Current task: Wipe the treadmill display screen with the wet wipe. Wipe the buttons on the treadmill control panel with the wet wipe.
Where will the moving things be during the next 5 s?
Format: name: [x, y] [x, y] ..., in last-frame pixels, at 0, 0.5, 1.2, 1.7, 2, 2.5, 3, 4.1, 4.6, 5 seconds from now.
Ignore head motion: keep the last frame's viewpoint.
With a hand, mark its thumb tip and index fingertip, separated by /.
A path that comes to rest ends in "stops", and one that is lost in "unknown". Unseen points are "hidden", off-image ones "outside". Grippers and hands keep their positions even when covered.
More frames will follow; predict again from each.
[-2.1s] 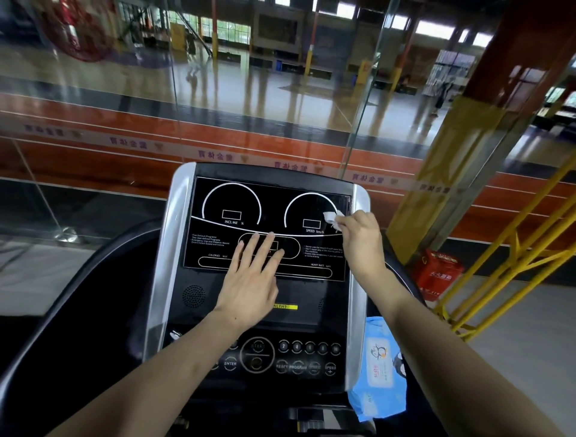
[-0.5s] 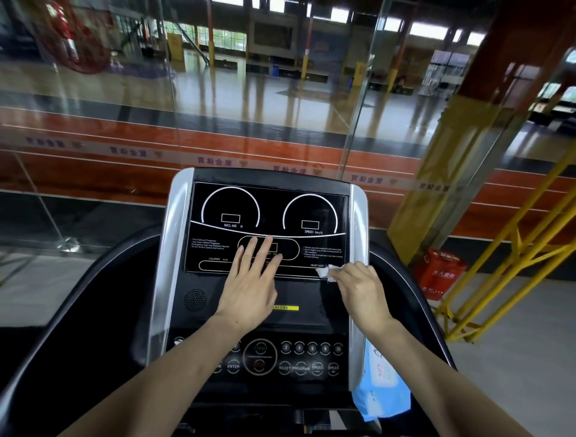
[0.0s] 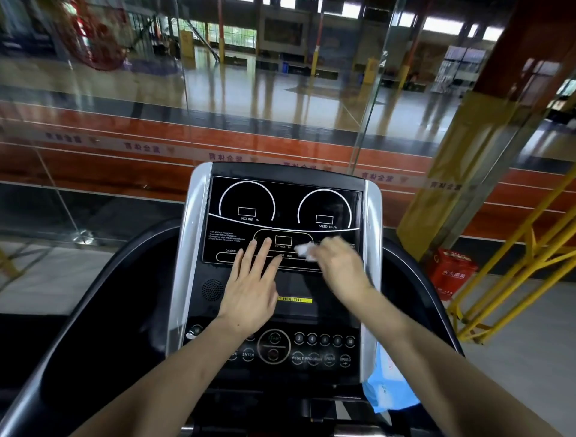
white wet wipe: [306, 251] [311, 223] [278, 227] [251, 221] [215, 256] [199, 259] [249, 325] [346, 345] [343, 366] [338, 365]
left hand: [270, 285]/[275, 255] [264, 291]/[267, 261] [242, 293]/[244, 262] [230, 304]/[230, 273] [205, 307]/[206, 277] [176, 319]/[182, 286] [171, 352]/[180, 320] [265, 372]/[276, 333] [275, 365]/[285, 321] [285, 364]/[285, 325]
right hand: [318, 256]/[310, 252] [323, 230]/[318, 229] [287, 232]/[286, 232] [260, 224]/[257, 221] [225, 260]/[224, 256] [207, 263]/[208, 260] [256, 335]/[253, 327] [354, 354]/[352, 347] [354, 376]/[346, 366] [348, 379]/[343, 367]

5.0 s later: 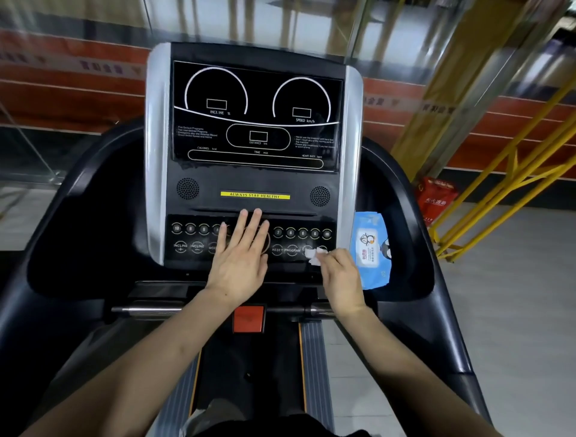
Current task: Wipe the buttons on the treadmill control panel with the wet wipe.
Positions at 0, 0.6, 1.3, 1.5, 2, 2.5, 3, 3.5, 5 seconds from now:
white wet wipe: [314, 256] [311, 240] [295, 258] [295, 245] [295, 224] [291, 228] [283, 250] [279, 254] [263, 224]
left hand: [263, 253]/[262, 219] [255, 249]/[259, 224] [248, 256]/[258, 230] [250, 258]/[259, 230] [247, 255]/[256, 230] [244, 261]/[254, 233] [238, 256]/[248, 227] [234, 256]/[242, 227] [227, 258]/[227, 230]
right hand: [324, 266]/[319, 257] [322, 248]/[317, 240] [310, 266]/[304, 256] [310, 251]/[303, 241] [306, 229]/[304, 223] [305, 235]/[298, 228] [295, 256]/[290, 249] [291, 262]/[287, 254] [273, 227]/[271, 223]

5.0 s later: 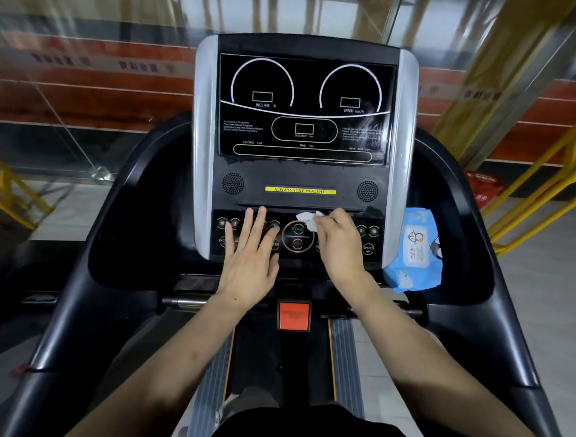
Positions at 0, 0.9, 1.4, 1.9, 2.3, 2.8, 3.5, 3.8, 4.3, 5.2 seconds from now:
white wet wipe: [309, 220] [293, 228] [276, 251] [269, 248] [264, 252] [256, 228] [250, 252] [245, 239] [241, 255] [225, 247]
left hand: [272, 253]/[271, 225] [257, 272]/[257, 244] [243, 269]/[243, 239] [227, 263]/[228, 233] [221, 263]/[220, 234] [221, 263]/[218, 232] [210, 264]/[210, 232] [209, 267]/[206, 233] [202, 267]/[200, 235] [191, 267]/[190, 231]
right hand: [319, 223]/[317, 219] [305, 231]/[303, 228] [292, 253]/[284, 248] [282, 247]/[268, 239] [279, 253]/[269, 248] [270, 230]/[258, 222] [264, 254]/[256, 251] [258, 243]/[247, 233] [255, 257]/[242, 252] [238, 248]/[226, 244]

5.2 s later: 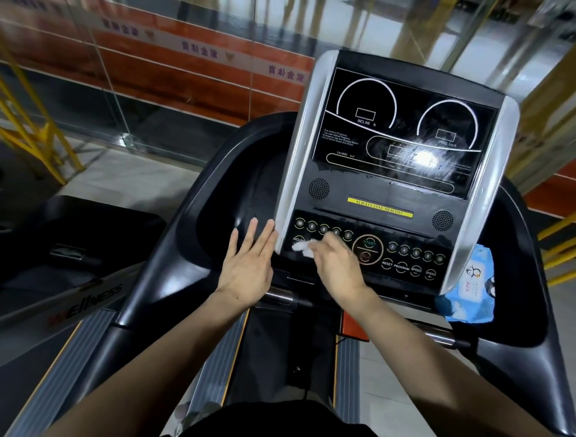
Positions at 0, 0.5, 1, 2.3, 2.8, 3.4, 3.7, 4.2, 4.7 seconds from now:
white wet wipe: [304, 248] [304, 219] [294, 218] [345, 227] [319, 223] [290, 217] [294, 218] [289, 215] [341, 224]
left hand: [267, 260]/[272, 226] [266, 268]/[273, 231] [261, 268]/[270, 232] [266, 263]/[274, 226] [268, 263]/[275, 226] [267, 264]/[276, 225] [267, 263]/[275, 226] [270, 264]/[277, 227] [300, 272]/[311, 235]
right hand: [316, 251]/[306, 245] [316, 222]/[308, 219] [308, 224]/[306, 222] [354, 234]/[353, 231] [330, 235]/[329, 223] [303, 224]/[304, 215] [308, 225]/[303, 217] [300, 229]/[296, 214] [350, 234]/[349, 223]

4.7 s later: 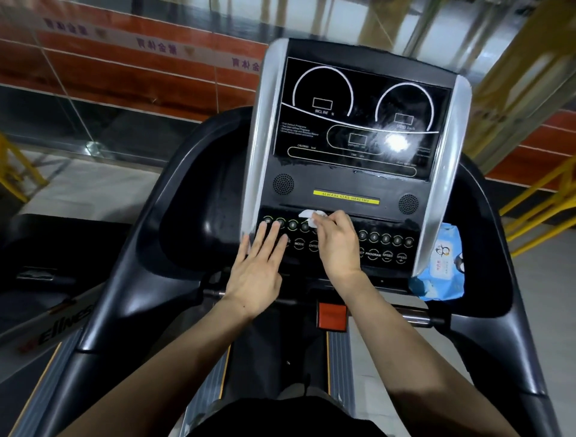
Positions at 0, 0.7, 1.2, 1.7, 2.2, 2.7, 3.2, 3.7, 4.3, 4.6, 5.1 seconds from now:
white wet wipe: [311, 217] [406, 229] [402, 262] [371, 260] [382, 262] [318, 254] [278, 250] [258, 243] [292, 233] [355, 235] [360, 244]
left hand: [273, 270]/[281, 232] [335, 276]/[347, 241] [333, 288]/[342, 256] [327, 290]/[336, 260] [324, 285]/[330, 257] [276, 284]/[278, 256] [251, 282]/[253, 252] [246, 280]/[248, 247] [245, 278]/[247, 246] [258, 281]/[263, 251] [282, 282]/[290, 254]
right hand: [321, 226]/[319, 215] [416, 236]/[412, 232] [409, 277]/[404, 263] [381, 264]/[376, 264] [390, 268]/[389, 274] [327, 262]/[326, 262] [287, 260]/[286, 260] [264, 252]/[264, 251] [298, 242]/[293, 238] [360, 244]/[358, 242] [363, 253]/[361, 255]

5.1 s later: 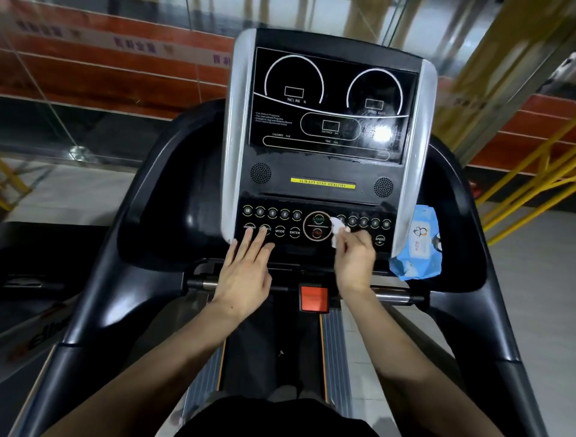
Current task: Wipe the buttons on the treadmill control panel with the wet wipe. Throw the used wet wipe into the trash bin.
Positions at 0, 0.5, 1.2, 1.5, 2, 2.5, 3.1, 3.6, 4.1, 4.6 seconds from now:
white wet wipe: [337, 228] [387, 215] [382, 277] [436, 354] outside outside outside outside outside outside
left hand: [262, 269]/[269, 242] [286, 267]/[293, 240] [331, 291]/[342, 266] [374, 348]/[387, 319] outside outside outside outside outside outside
right hand: [340, 237]/[339, 239] [392, 217]/[390, 220] [389, 285]/[387, 280] [439, 367]/[439, 358] outside unknown

